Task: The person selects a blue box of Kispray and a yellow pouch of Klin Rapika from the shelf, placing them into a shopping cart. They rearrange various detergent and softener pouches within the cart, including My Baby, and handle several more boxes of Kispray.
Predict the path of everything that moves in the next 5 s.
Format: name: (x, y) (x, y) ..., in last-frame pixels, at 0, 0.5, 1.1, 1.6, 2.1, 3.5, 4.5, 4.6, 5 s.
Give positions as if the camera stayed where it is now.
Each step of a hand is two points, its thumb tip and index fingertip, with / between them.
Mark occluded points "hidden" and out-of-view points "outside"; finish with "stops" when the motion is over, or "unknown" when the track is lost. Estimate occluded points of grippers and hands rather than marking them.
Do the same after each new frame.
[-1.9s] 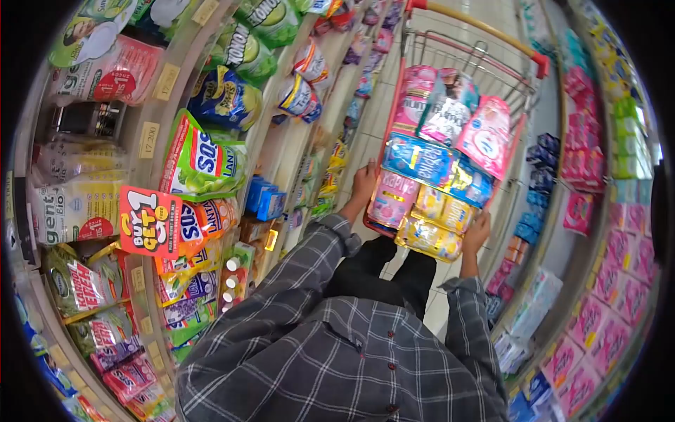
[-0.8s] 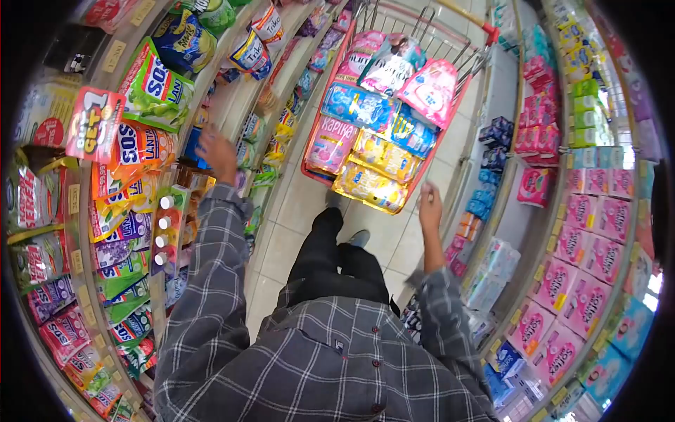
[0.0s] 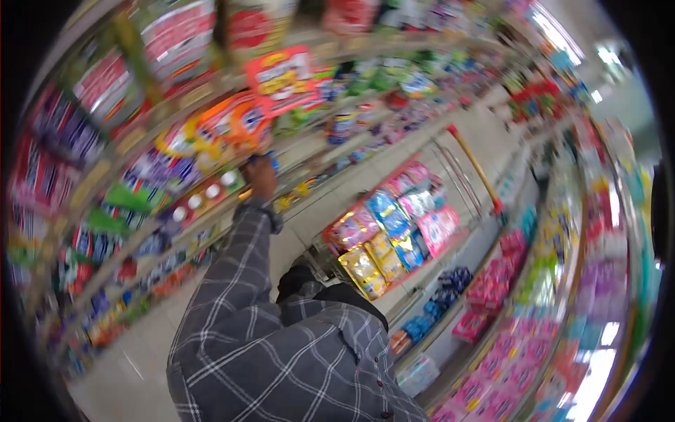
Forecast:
red shopping cart: (406, 216) (402, 220) (410, 219) (410, 219) (402, 223) (398, 217) (387, 205) (387, 208) (384, 214)
blue Kispray box: (270, 162) (285, 182) (380, 246) (377, 230) (430, 182) (416, 170) stops
left hand: (268, 169)/(268, 161) (283, 191)/(283, 175) (369, 233)/(360, 224) (373, 230)/(369, 225) (315, 221)/(329, 227) (283, 284)/(286, 282) (337, 239)/(339, 245) (336, 241)/(338, 247) (325, 250)/(328, 255)
right hand: (383, 330)/(377, 335) (432, 254)/(427, 262) (389, 252)/(381, 241) (391, 237)/(387, 225) (434, 191)/(434, 195) (444, 241)/(449, 242) (366, 232)/(367, 231) (363, 232)/(365, 231) (375, 242)/(375, 240)

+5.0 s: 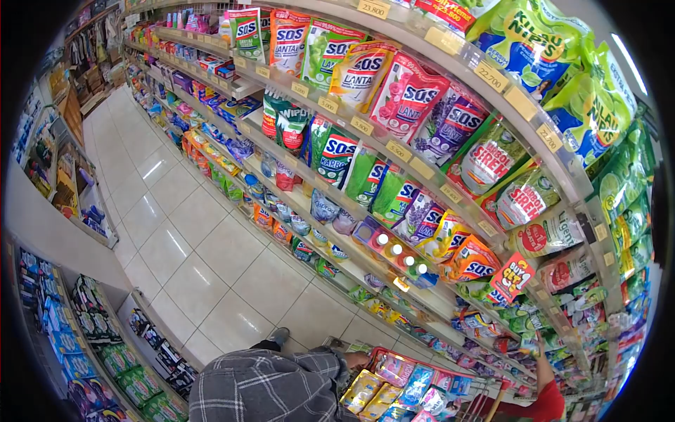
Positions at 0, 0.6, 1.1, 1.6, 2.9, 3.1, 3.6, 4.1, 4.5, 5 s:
red shopping cart: (416, 389) (401, 377) (398, 360) (395, 352) (384, 345) stops
left hand: (371, 361)/(368, 365) (345, 337)/(344, 340) (343, 306)/(337, 314) (288, 214)/(293, 215) unknown
right hand: (397, 394)/(398, 394) (372, 413)/(376, 411) (365, 391)/(368, 392) (360, 379)/(362, 381) unknown

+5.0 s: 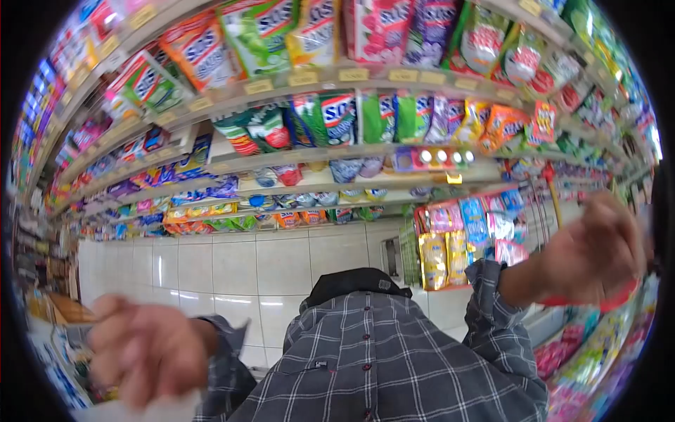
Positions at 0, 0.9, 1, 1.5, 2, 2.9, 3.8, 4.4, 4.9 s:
blue Kispray box: hidden hidden hidden hidden (496, 191) (352, 213) (367, 247) (511, 235) (518, 219)
left hand: (152, 382)/(112, 350) (315, 359)/(310, 357) (317, 350)/(317, 352) (333, 339)/(335, 344) (325, 269)/(322, 263) (334, 227)/(324, 204) (358, 242)/(357, 229) (393, 263)/(390, 256) (427, 277)/(416, 271)
right hand: (618, 236)/(614, 212) (470, 165)/(468, 156) (470, 168)/(467, 159) (470, 170)/(471, 157) (493, 191)/(503, 179) (521, 171)/(506, 129) (391, 260)/(396, 229) (516, 241)/(524, 244) (521, 219)/(533, 222)

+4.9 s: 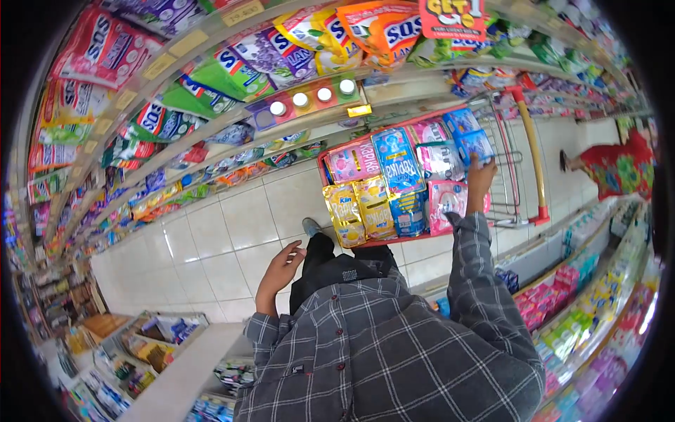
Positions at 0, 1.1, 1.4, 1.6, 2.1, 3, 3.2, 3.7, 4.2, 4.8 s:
blue Kispray box: (376, 79) (376, 79) (376, 79) (376, 79) (383, 89) (403, 116) (389, 193) (333, 273) (308, 288) (360, 280)
left hand: (304, 253)/(301, 243) (329, 252)/(321, 243) (331, 256)/(323, 247) (326, 255)/(319, 247) (306, 275)/(301, 270) (303, 246)/(298, 236) (338, 232)/(332, 202) (315, 285)/(317, 257) (288, 302)/(289, 271) (320, 286)/(327, 265)
right hand: (473, 153)/(493, 155) (459, 154)/(482, 146) (458, 153)/(484, 149) (462, 152)/(488, 146) (384, 97)/(388, 80) (409, 120)/(416, 109) (399, 180)/(406, 163) (349, 300)/(365, 256) (323, 318)/(337, 272) (361, 315)/(379, 270)

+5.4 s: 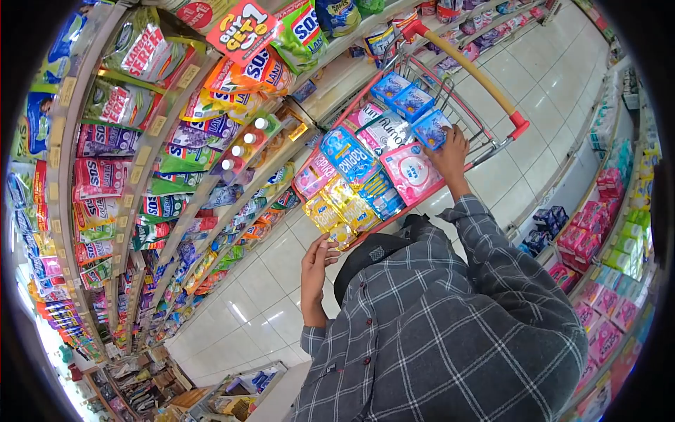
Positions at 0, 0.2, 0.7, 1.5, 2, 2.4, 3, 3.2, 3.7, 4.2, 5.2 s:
blue Kispray box: (305, 91) (305, 91) hidden hidden hidden (310, 100) (368, 183) (377, 191) (358, 201) (425, 158) (448, 149)
left hand: (324, 243)/(330, 235) (327, 240)/(333, 233) (325, 235)/(331, 231) (358, 318)/(358, 317) (358, 322)/(359, 320) (337, 305)/(337, 304) (350, 203)/(341, 186) (366, 208)/(358, 191) (349, 218)/(340, 199) (356, 210)/(360, 196) (352, 217)/(357, 210)
right hand: (427, 147)/(446, 126) (427, 144)/(444, 123) (427, 134)/(436, 113) (315, 103)/(309, 93) (310, 94)/(306, 89) (318, 100)/(312, 90) (364, 155)/(364, 150) (382, 168)/(380, 152) (379, 206)/(376, 153) (422, 173)/(434, 132) (439, 159)/(453, 134)

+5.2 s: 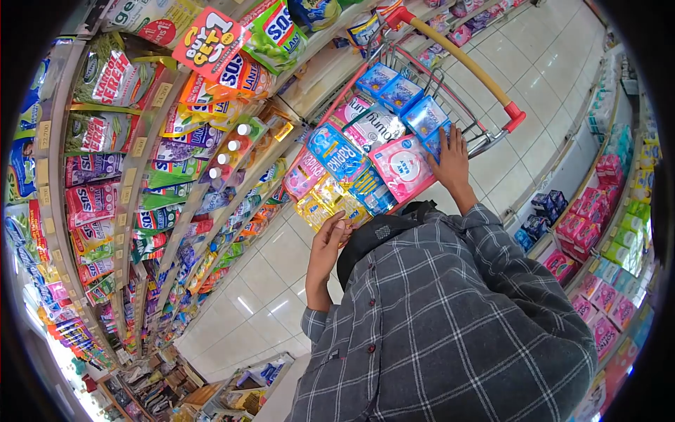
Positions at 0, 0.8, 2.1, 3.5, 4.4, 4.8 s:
blue Kispray box: hidden hidden (316, 112) (319, 259) (374, 78) (372, 77)
left hand: (340, 223)/(345, 214) (320, 270)/(323, 268) (296, 247)/(296, 240) (311, 269)/(314, 246) (327, 255)/(330, 246) (337, 249)/(340, 241)
right hand: (431, 154)/(445, 128) (319, 115)/(320, 109) (316, 105)/(324, 95) (336, 294)/(309, 253) (373, 93)/(384, 66) (369, 93)/(381, 66)

